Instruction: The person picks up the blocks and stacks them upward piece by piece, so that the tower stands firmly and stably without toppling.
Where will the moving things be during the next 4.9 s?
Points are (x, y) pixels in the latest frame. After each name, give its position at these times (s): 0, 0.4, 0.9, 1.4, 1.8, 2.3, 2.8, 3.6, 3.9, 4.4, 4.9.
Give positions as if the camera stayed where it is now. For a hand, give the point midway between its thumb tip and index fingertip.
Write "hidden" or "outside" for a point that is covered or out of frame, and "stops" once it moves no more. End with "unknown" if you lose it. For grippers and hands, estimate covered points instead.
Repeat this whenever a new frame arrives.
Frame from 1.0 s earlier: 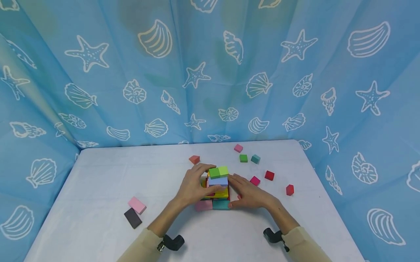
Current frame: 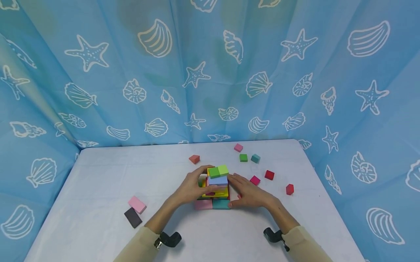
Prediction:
left hand: (220, 175) (219, 174) (219, 170) (225, 169) (224, 169) (223, 169) (224, 168) (207, 187) stops

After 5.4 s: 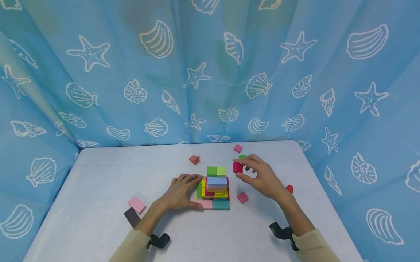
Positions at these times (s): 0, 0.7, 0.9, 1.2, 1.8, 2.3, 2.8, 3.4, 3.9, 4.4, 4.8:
magenta cube: (238, 167) (224, 180) stops
salmon pink cube: (243, 197) (243, 197) (243, 197) (243, 197) (243, 197) (243, 186) (216, 179) (213, 180) stops
right hand: (237, 170) (228, 181) (227, 181) (225, 181) (239, 189) (243, 186) (216, 180) (214, 180) (213, 179) (240, 156) (243, 159)

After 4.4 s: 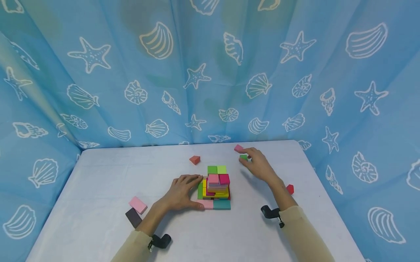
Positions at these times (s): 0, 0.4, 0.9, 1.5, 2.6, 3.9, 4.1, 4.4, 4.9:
green cube: (243, 157) (242, 160) (224, 161) (222, 167) stops
pink cube: (238, 148) (238, 148) (238, 148) (238, 148) (238, 148) (238, 148) (238, 148) (230, 145) (212, 163)
right hand: (240, 156) (243, 158) (227, 161) (224, 168) (226, 170) (240, 149) (240, 149) (232, 144) (213, 162)

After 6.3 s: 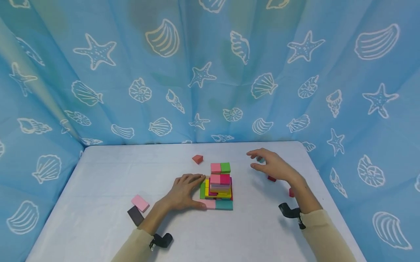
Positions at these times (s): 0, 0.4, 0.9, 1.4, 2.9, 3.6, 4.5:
dark red cube: (272, 178) (273, 177) (256, 168) (231, 177) (225, 177) stops
right hand: (251, 160) (272, 178) (257, 166) (234, 179) (239, 166) (230, 189) (231, 188)

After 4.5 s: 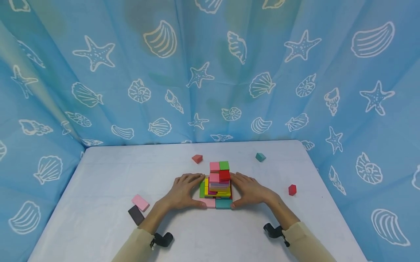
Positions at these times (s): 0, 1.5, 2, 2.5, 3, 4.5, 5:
green cube: (224, 166) (224, 166) (224, 166) (224, 166) (224, 166) (224, 166) (232, 156)
red cube: (292, 190) (280, 180) (240, 165) (214, 176) stops
right hand: (231, 187) (278, 181) (240, 165) (217, 176) (216, 176) (233, 173) (236, 154)

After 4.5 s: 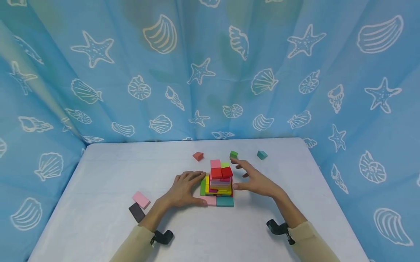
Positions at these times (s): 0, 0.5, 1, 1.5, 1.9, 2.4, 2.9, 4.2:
green cube: (234, 155) (233, 155) (232, 157) (224, 161) stops
right hand: (234, 171) (237, 152) (233, 155) (226, 159) (227, 161) (230, 164) (229, 163) (238, 175)

